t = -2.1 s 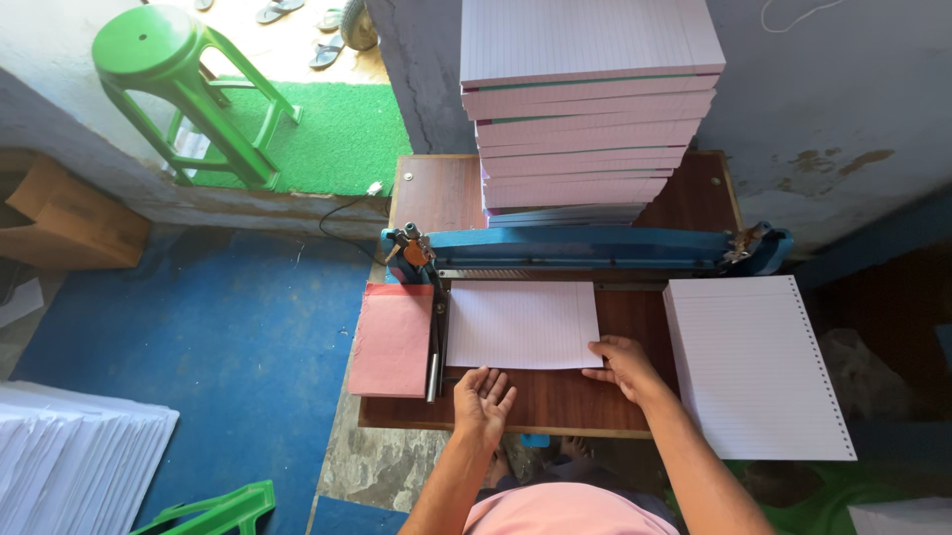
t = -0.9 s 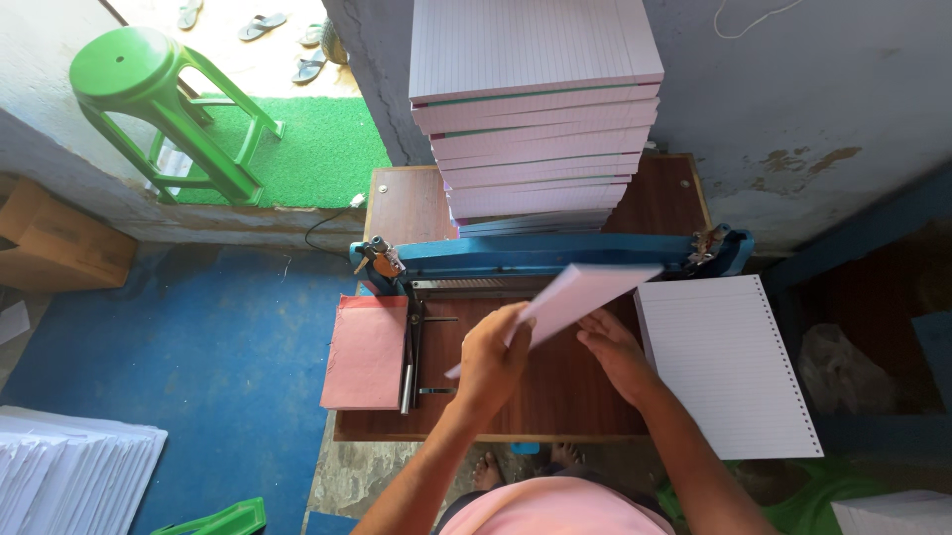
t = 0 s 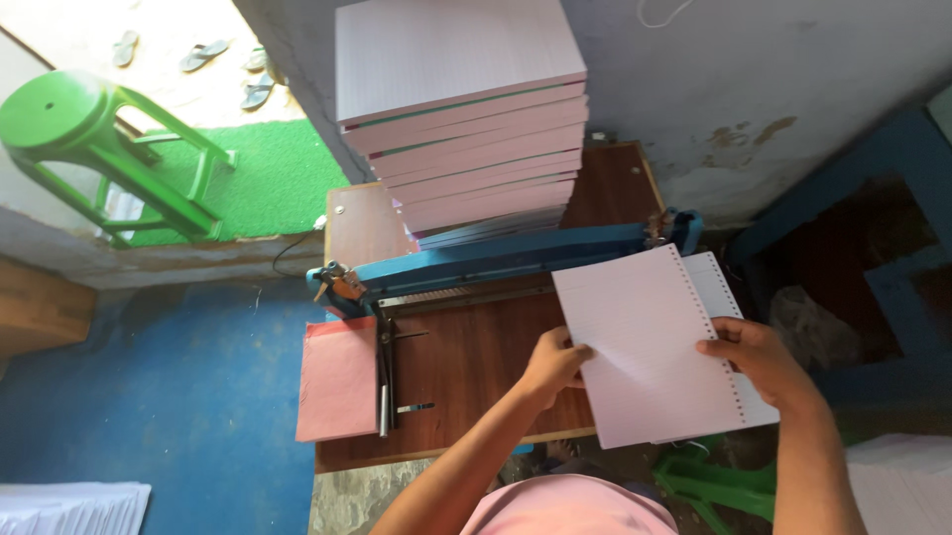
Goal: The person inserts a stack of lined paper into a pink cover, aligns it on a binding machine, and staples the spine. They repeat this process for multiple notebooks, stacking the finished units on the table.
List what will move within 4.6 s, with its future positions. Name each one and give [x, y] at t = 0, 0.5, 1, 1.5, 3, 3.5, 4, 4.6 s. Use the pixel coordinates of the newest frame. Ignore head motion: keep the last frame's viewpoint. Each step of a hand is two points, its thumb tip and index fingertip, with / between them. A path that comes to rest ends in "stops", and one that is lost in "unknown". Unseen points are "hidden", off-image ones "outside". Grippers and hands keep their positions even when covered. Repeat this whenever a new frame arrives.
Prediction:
batch of lined paper sheets: [650, 346] [683, 349] [681, 349] [677, 350] [682, 339] stops
left hand: [590, 348]/[590, 338] [626, 350]/[606, 323] [631, 352]/[615, 330] [645, 346]/[624, 346] [555, 322]/[548, 324] [537, 322]/[533, 323] [531, 320]/[526, 322] [529, 317]/[528, 318]
right hand: [698, 347]/[697, 334] [728, 348]/[733, 329] [724, 346]/[736, 327] [736, 299]/[719, 321] [638, 162]/[648, 156] [568, 68]/[569, 52] [569, 63]/[570, 52] [567, 41]/[579, 46]

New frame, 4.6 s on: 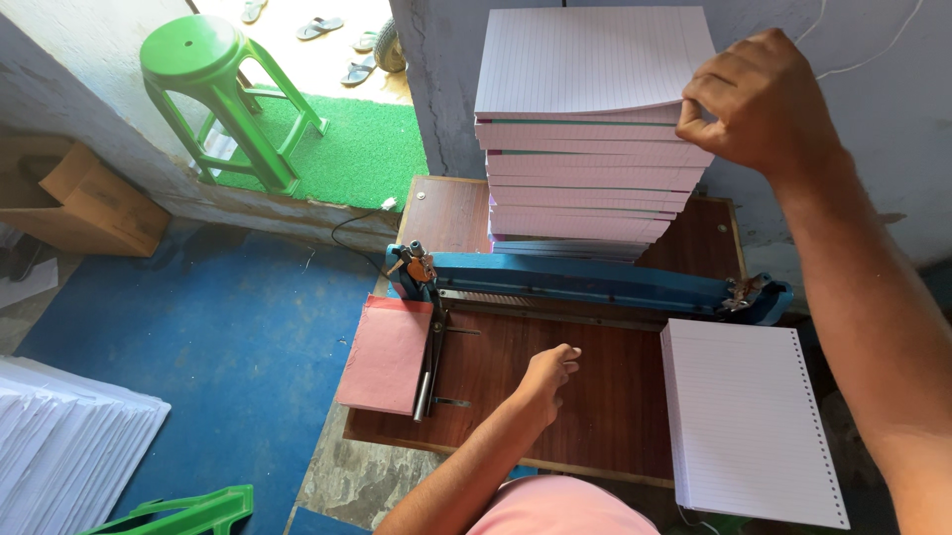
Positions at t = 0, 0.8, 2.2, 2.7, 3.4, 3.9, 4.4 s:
batch of lined paper sheets: [595, 62] [608, 100] [562, 258] [535, 364] [541, 350] [521, 347] [514, 346]
left hand: [576, 352]/[571, 353] [558, 122]/[575, 140] [469, 297]/[472, 294] [471, 390]/[474, 388] [483, 366]/[487, 367] [465, 364]/[465, 358] [478, 376]/[471, 373]
right hand: [693, 96]/[705, 102] [678, 164]/[683, 173] [638, 319]/[624, 301] [604, 406]/[595, 396] [607, 378]/[599, 377] [586, 372]/[578, 372] [578, 370]/[569, 372]

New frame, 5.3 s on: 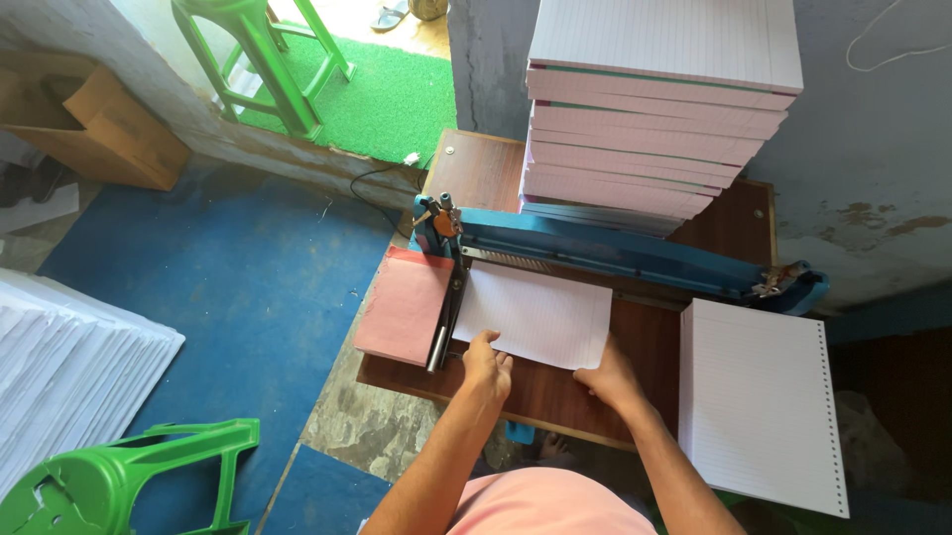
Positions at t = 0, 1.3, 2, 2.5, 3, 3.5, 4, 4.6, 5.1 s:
batch of lined paper sheets: [533, 315] [544, 321] [543, 321] [545, 321] [543, 319] [539, 329] [538, 332] [564, 323] [598, 335]
left hand: [495, 331]/[491, 337] [503, 352]/[506, 354] [504, 350]/[505, 353] [504, 350]/[506, 350] [498, 351]/[502, 352] [486, 366]/[495, 367] [522, 386]/[542, 359] [535, 338]/[552, 325] [546, 310]/[553, 302]
right hand: [578, 371]/[592, 329] [589, 380]/[612, 335] [589, 380]/[610, 337] [589, 377]/[608, 332] [602, 363]/[627, 345] [603, 378]/[604, 374] [600, 384]/[604, 382] [608, 358]/[612, 342] [634, 363]/[635, 347]

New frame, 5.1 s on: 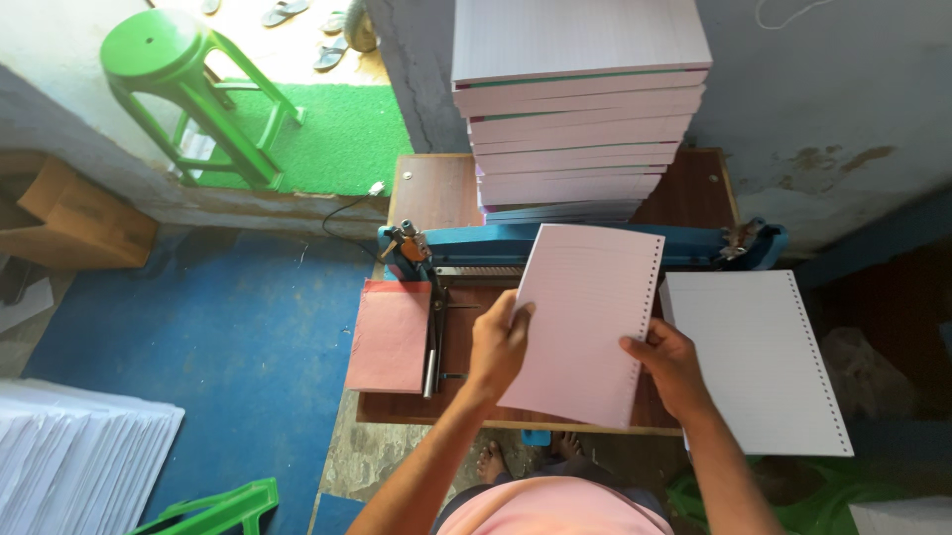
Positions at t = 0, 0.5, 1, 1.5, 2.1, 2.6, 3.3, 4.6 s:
batch of lined paper sheets: [583, 322] [715, 360] [773, 361] [762, 361] [757, 361] [762, 360] [731, 356] [731, 356]
batch of lined paper sheets: hidden hidden hidden hidden hidden hidden [545, 29] [574, 26]
left hand: [529, 308]/[534, 300] [642, 346]/[632, 339] [691, 351]/[683, 357] [677, 351]/[667, 346] [683, 346]/[646, 333] [715, 338]/[657, 345] [663, 322]/[647, 321] [588, 328]/[586, 330]
right hand: [625, 342]/[624, 326] [748, 369]/[756, 352] [803, 369]/[815, 352] [790, 375]/[805, 356] [810, 345]/[806, 353] [814, 329]/[796, 345] [810, 277]/[821, 275] [628, 75]/[629, 65]

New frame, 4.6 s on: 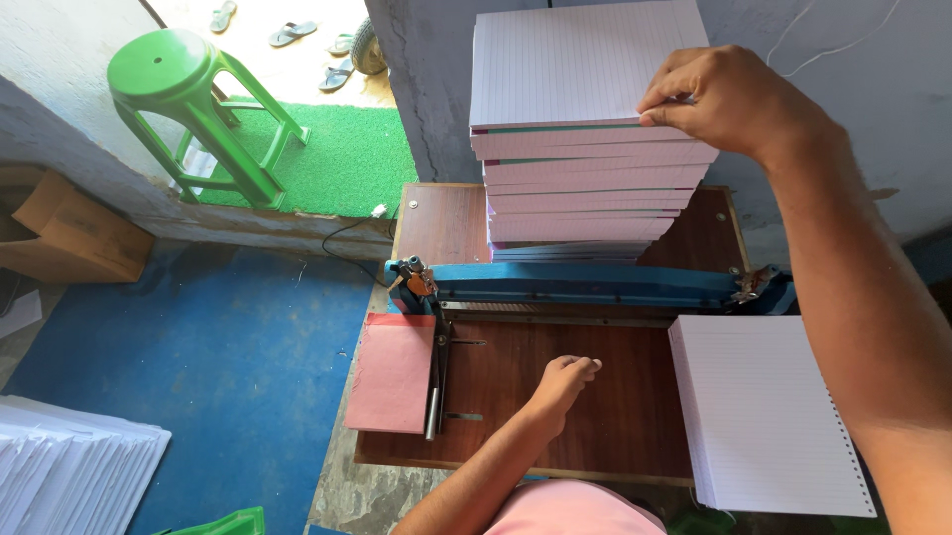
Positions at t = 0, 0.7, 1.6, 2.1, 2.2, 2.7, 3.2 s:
batch of lined paper sheets: [586, 65] [588, 60] [607, 121] [606, 145] [603, 152] [575, 253] [535, 354]
left hand: [595, 364]/[591, 364] [586, 358]/[585, 360] [549, 141]/[558, 153] [546, 172]/[553, 178] [542, 186]/[542, 191] [507, 294]/[507, 271] [492, 380]/[498, 370]
right hand: [644, 119]/[645, 109] [657, 92]/[656, 97] [652, 189]/[660, 187] [726, 166]/[706, 166] [713, 179]/[698, 169] [647, 313]/[641, 294] [604, 390]/[597, 377]

